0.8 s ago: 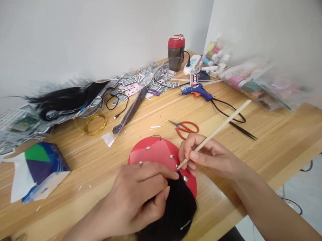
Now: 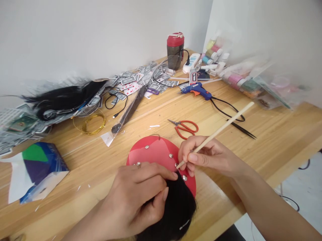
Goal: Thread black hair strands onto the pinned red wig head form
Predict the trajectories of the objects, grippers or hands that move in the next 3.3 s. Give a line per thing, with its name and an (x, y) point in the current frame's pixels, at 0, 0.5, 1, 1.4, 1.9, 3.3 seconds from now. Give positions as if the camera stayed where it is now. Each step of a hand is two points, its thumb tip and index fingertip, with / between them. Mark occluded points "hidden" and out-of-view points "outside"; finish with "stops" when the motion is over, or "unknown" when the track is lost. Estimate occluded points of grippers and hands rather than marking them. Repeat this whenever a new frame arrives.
long wooden hook needle: (215, 135) (207, 136) (205, 135) (216, 136) (220, 138) (206, 132)
left hand: (162, 183)/(168, 196) (162, 182)/(168, 196) (160, 174)/(156, 193) (160, 175)/(156, 195) (161, 174)/(158, 193) (162, 176)/(163, 193)
right hand: (186, 157)/(185, 163) (187, 153)/(186, 159) (184, 151)/(185, 159) (186, 157)/(184, 168) (187, 158)/(185, 170) (185, 154)/(189, 161)

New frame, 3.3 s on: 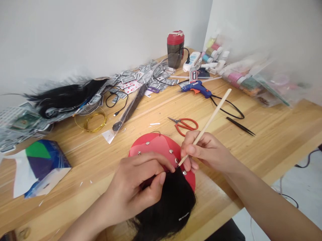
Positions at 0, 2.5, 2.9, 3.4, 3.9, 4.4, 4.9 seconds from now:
long wooden hook needle: (205, 127) (248, 121) (260, 164) (242, 147) (240, 160) (240, 155) (243, 162)
thin bunch of black hair strands: (147, 180) (132, 166) (146, 170) hidden hidden hidden hidden
left hand: (162, 169)/(163, 185) (127, 178)/(136, 169) (141, 176)/(147, 179) (167, 197)/(173, 204) (176, 199)/(172, 207) stops
right hand: (184, 148)/(188, 156) (203, 119)/(202, 120) (203, 144)/(194, 145) (187, 159)/(188, 163) (191, 167)/(193, 169) (191, 157)/(183, 165) (189, 166)/(199, 171)

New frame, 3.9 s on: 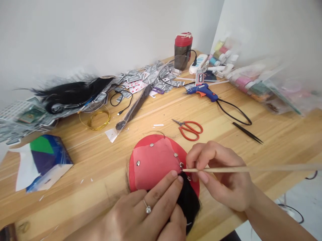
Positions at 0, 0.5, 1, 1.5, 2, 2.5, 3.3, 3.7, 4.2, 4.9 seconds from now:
long wooden hook needle: (253, 169) (254, 164) (256, 172) (256, 176) (257, 176) (259, 152) (224, 131) (223, 133) (217, 132) (212, 135)
left hand: (180, 206)/(175, 213) (182, 207)/(176, 213) (180, 205)/(176, 214) (182, 205)/(177, 215) (182, 206)/(177, 214) (182, 209)/(178, 212) (177, 172)/(183, 184) (172, 168)/(172, 181) (163, 173)/(164, 182) (161, 185)/(157, 201)
right hand: (197, 173)/(200, 175) (198, 163)/(189, 170) (194, 172)/(207, 178) (195, 173)/(203, 179) (195, 174)/(205, 180) (191, 167)/(204, 169) (192, 153)/(198, 157) (193, 152)/(199, 155) (191, 149)/(195, 153) (191, 149)/(194, 153)

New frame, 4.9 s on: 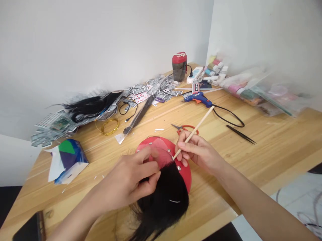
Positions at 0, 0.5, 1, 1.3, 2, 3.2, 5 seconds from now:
long wooden hook needle: (193, 133) (198, 133) (200, 132) (199, 133) (194, 134) (199, 133) (203, 131)
left hand: (155, 171)/(152, 183) (159, 168)/(168, 175) (157, 168)/(166, 176) (157, 168)/(167, 175) (157, 157)/(153, 173) (157, 157)/(160, 170) unknown
right hand: (177, 143)/(183, 148) (179, 150)/(183, 151) (179, 148)/(184, 151) (178, 149)/(184, 150) (177, 145)/(184, 147) (179, 147)/(185, 151) (179, 141)/(190, 147)

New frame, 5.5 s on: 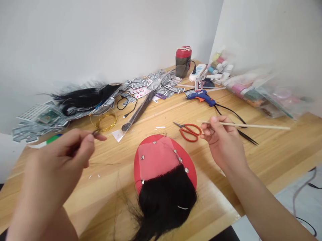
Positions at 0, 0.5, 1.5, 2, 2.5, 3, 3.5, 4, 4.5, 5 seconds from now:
long wooden hook needle: (246, 126) (231, 166) (242, 141) (272, 147) (237, 138) (236, 157) (237, 157) (237, 148) (219, 133) (214, 133)
thin bunch of black hair strands: (96, 133) (142, 158) (163, 168) hidden hidden hidden hidden hidden (168, 175) hidden
left hand: (95, 141)/(103, 136) (137, 163)/(137, 172) (154, 177)/(153, 186) (157, 180)/(157, 193) (168, 198)/(166, 207) (171, 192)/(170, 203) (171, 195)/(170, 208) (170, 192)/(169, 206) (164, 173)/(165, 192) (171, 164)/(168, 180)
right hand: (212, 117)/(215, 122) (185, 158)/(188, 164) (212, 136)/(214, 135) (227, 117)/(240, 111) (190, 152)/(187, 155) (189, 164)/(198, 166) (187, 161)/(196, 165) (186, 158)/(196, 162) (185, 146)/(191, 152) (185, 144)/(190, 151)

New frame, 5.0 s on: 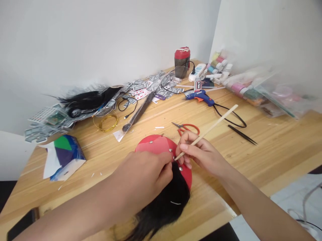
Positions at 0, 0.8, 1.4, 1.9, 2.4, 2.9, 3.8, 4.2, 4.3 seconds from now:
long wooden hook needle: (206, 133) (202, 133) (199, 133) (203, 134) (208, 134) (200, 134) (223, 139) (219, 138) (217, 138)
thin bunch of black hair strands: hidden hidden hidden hidden hidden (138, 164) (151, 160) stops
left hand: (166, 163)/(162, 177) (153, 172)/(157, 176) (156, 176)/(150, 189) (157, 170)/(167, 176) (157, 169)/(168, 174) (155, 160)/(158, 175) (150, 155)/(152, 170) (150, 156)/(157, 168) (151, 156)/(157, 169)
right hand: (178, 144)/(184, 150) (179, 142)/(183, 149) (179, 143)/(183, 149) (181, 147)/(184, 152) (182, 149)/(186, 153) (179, 146)/(185, 150) (179, 153)/(181, 160) stops

